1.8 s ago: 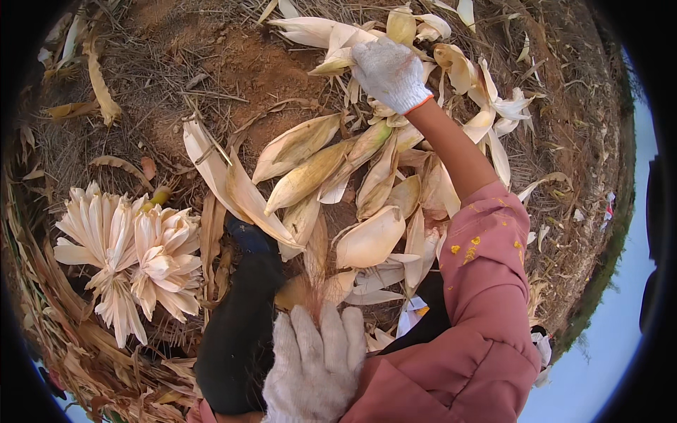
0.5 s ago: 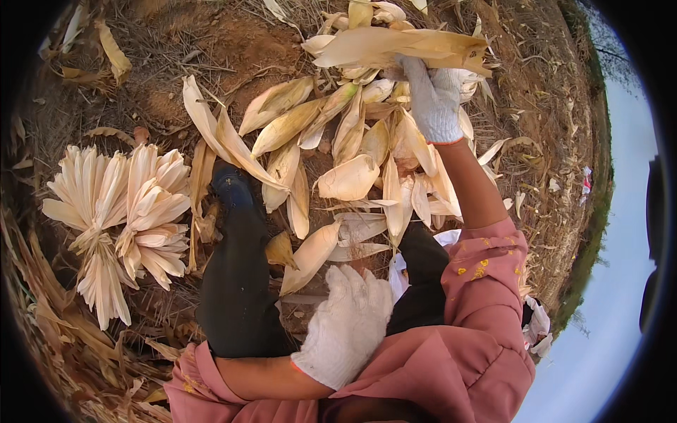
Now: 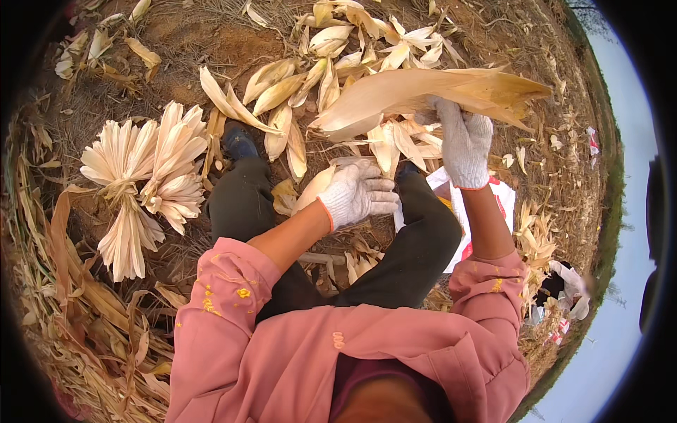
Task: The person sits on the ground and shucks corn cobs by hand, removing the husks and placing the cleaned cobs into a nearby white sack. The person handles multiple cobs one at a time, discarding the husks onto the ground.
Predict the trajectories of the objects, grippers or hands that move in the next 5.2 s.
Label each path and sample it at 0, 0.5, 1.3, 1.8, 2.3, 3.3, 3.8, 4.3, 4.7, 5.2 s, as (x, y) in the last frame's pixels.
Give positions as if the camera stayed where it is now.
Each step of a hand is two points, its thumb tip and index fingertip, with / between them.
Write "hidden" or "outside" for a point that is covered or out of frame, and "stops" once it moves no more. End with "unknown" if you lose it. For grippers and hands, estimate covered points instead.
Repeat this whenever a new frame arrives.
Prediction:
corn cob in pale husk: (358, 111) (372, 142) (288, 61) (299, 83) (326, 87) (327, 86) (360, 82) (401, 91) (422, 114) (418, 113)
long dry leaf with stalk piece: (455, 90) (451, 258) hidden hidden hidden hidden hidden hidden hidden hidden
bunch of loose corn husks: (402, 137) (402, 137) (402, 137) (394, 118) (428, 159) (423, 125) (447, 129) (482, 141) stops
left hand: (368, 165)/(382, 177) (369, 121)/(376, 124) (285, 39)/(285, 44) (291, 55)/(290, 64) (321, 58)/(318, 75) (322, 61)/(321, 79) (363, 68)/(351, 68) (415, 113)/(390, 85) (425, 134)/(407, 93) (425, 129)/(402, 89)
right hand: (439, 101)/(432, 91) (442, 264)/(437, 247) (349, 126)/(341, 112) (340, 120)/(325, 106) (463, 155)/(466, 156) (427, 91)/(429, 91) (469, 132)/(473, 124) (447, 100)/(440, 88) (456, 90)/(443, 82) (457, 91)/(439, 80)

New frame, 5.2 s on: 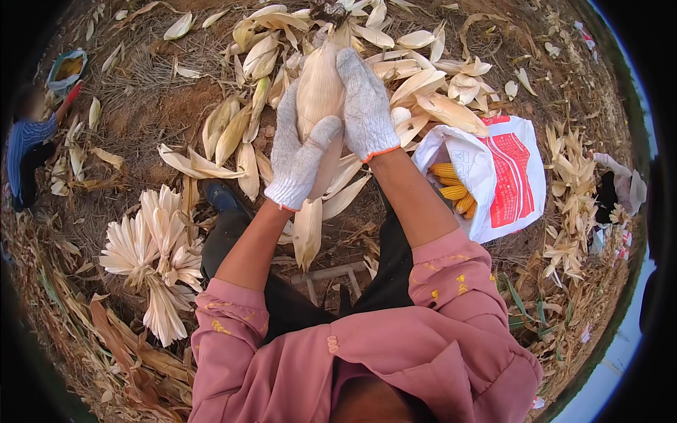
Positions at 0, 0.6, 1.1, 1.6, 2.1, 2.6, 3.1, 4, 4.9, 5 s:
corn cob in pale husk: (322, 106) (291, 103) (194, 114) (249, 100) (275, 90) (368, 52) (404, 55) (479, 83) (344, 101) (324, 127)
narrow pale husk leaf: hidden hidden hidden hidden (231, 97) (212, 107) (232, 113) (236, 124) (323, 209) (331, 206)
left hand: (336, 121)/(298, 88) (300, 101)/(282, 87) (141, 116)/(167, 94) (224, 85)/(240, 70) (229, 79)/(250, 66) (173, 98)/(199, 72) (213, 89)/(245, 76) (252, 137)/(266, 110) (249, 117)/(281, 109) (275, 106)/(301, 97)
right hand: (348, 54)/(330, 51) (356, 53)/(327, 46) (451, 56)/(439, 38) (304, 113)/(313, 74) (280, 120)/(285, 101) (366, 53)/(358, 51) (409, 40)/(405, 40) (493, 72)/(478, 66) (340, 83)/(355, 61) (329, 91)/(335, 72)

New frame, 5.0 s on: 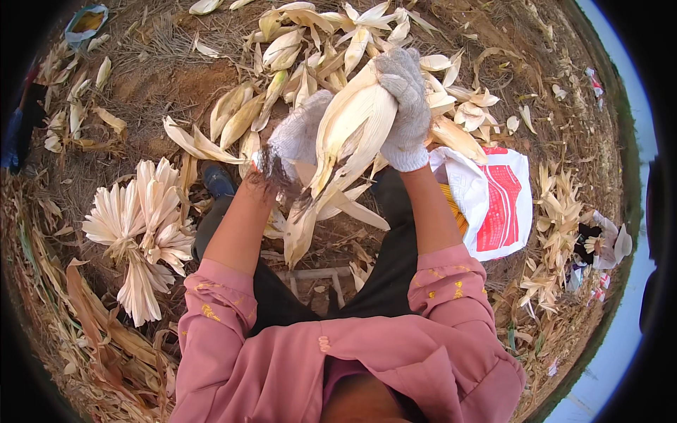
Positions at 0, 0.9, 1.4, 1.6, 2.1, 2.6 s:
corn cob in pale husk: (354, 127) (302, 96) (306, 118) (317, 128) (280, 113) (312, 131)
left hand: (310, 97)/(334, 95) (277, 76)/(294, 69) (287, 82)/(327, 97) (301, 97)/(331, 114) (253, 78)/(279, 75) (296, 97)/(318, 96)
right hand: (365, 95)/(377, 78) (333, 118)/(339, 91) (402, 83)/(405, 75) (445, 83)/(449, 66) (426, 82)/(428, 73) (346, 109)/(355, 65)

